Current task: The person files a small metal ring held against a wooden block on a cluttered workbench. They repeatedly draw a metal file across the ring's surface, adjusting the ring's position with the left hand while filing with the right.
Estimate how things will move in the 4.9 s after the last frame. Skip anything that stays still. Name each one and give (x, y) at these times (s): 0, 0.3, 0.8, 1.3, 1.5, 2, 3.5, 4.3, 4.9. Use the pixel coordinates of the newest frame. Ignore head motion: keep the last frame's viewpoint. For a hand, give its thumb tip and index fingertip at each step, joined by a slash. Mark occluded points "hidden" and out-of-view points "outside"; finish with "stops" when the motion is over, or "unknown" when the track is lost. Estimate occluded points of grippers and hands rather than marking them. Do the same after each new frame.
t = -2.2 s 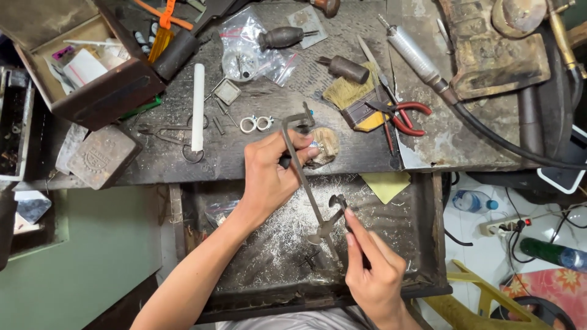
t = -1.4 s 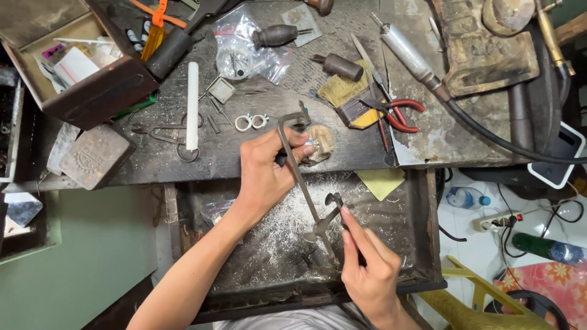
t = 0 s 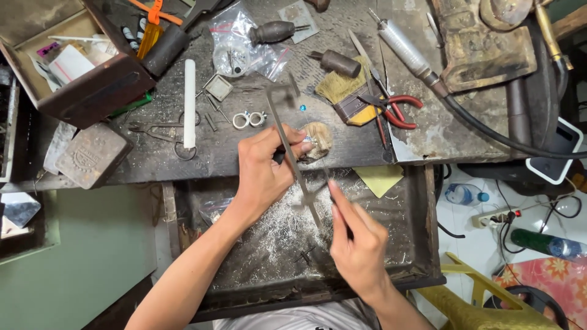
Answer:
metal jeweler's saw: (295, 165) (293, 153) (299, 168) (300, 171) (316, 157) (303, 170) (301, 173) (300, 166) (300, 181)
left hand: (311, 144)/(302, 141) (310, 143)/(303, 138) (312, 145)/(305, 140) (311, 144)/(304, 141) (299, 141)/(293, 151) (309, 142)/(305, 139) stops
right hand: (333, 211)/(334, 187) (331, 200)/(332, 176) (337, 215)/(338, 191) (339, 221)/(340, 198) (340, 205)/(334, 180) (343, 221)/(340, 198) (340, 225)/(340, 202) (337, 219)/(337, 194) (340, 230)/(340, 206)

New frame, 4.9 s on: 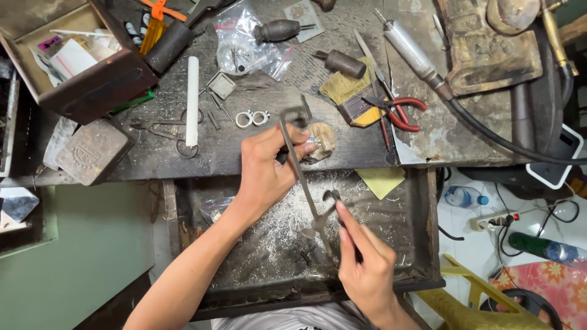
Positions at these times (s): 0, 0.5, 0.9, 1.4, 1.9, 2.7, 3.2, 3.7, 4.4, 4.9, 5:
metal jeweler's saw: (303, 182) (301, 172) (300, 161) (304, 176) (306, 167) (308, 183) (317, 174) (367, 163) (305, 164) (355, 146) (359, 141)
left hand: (314, 145)/(306, 143) (316, 145)/(305, 144) (315, 144)/(306, 142) (315, 145)/(305, 142) (315, 144)/(309, 140) (314, 144)/(307, 141) (297, 145)/(295, 156) (311, 146)/(314, 141) (299, 148)/(315, 138) (305, 146)/(309, 147) (307, 145)/(309, 146)
right hand: (341, 232)/(342, 208) (339, 223)/(341, 201) (340, 216)/(338, 192) (340, 228)/(342, 204) (341, 222)/(342, 198) (345, 236)/(345, 212) (346, 236)/(346, 210) (365, 231)/(364, 202) (348, 212)/(348, 192) (356, 215)/(347, 193) (357, 213)/(347, 190)

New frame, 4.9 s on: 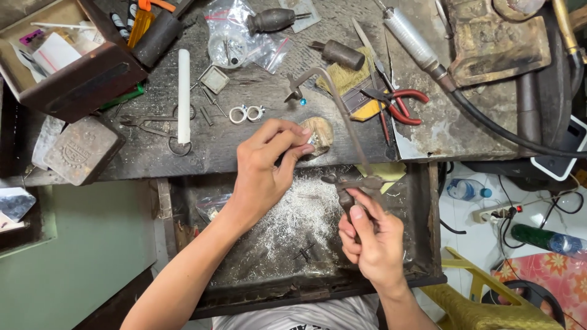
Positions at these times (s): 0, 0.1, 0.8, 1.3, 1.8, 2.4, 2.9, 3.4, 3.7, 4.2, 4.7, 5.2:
metal jeweler's saw: (354, 141) (358, 136) (355, 130) (358, 153) (316, 162) (300, 173) (296, 164) (291, 150) (298, 167) (291, 152) (295, 162) (302, 178)
left hand: (302, 142)/(306, 143) (304, 141)/(306, 142) (304, 141)/(305, 142) (299, 138)/(304, 141) (301, 139)/(297, 152) (303, 143)/(306, 135) stops
right hand: (355, 212)/(346, 189) (356, 210)/(346, 186) (354, 203)/(345, 179) (361, 225)/(355, 200) (346, 208)/(345, 185) (346, 220)/(345, 199) (341, 209)/(341, 187) (336, 195)/(333, 172) (343, 212)/(344, 190) (334, 195)/(334, 170) (336, 207)/(337, 183) (344, 228)/(345, 204)

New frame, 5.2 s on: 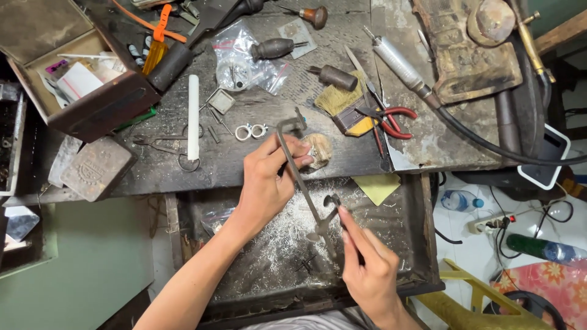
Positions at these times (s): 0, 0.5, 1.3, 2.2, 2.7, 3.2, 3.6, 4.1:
metal jeweler's saw: (303, 190) (301, 185) (298, 180) (306, 170) (307, 184) (302, 180) (296, 174) (336, 159)
right hand: (344, 236)/(344, 213) (341, 227)/(341, 204) (338, 220)/(339, 199) (342, 217)/(340, 193) (347, 231)/(346, 208) (342, 224)/(343, 202) (342, 217)/(341, 195) (349, 218)/(346, 197)

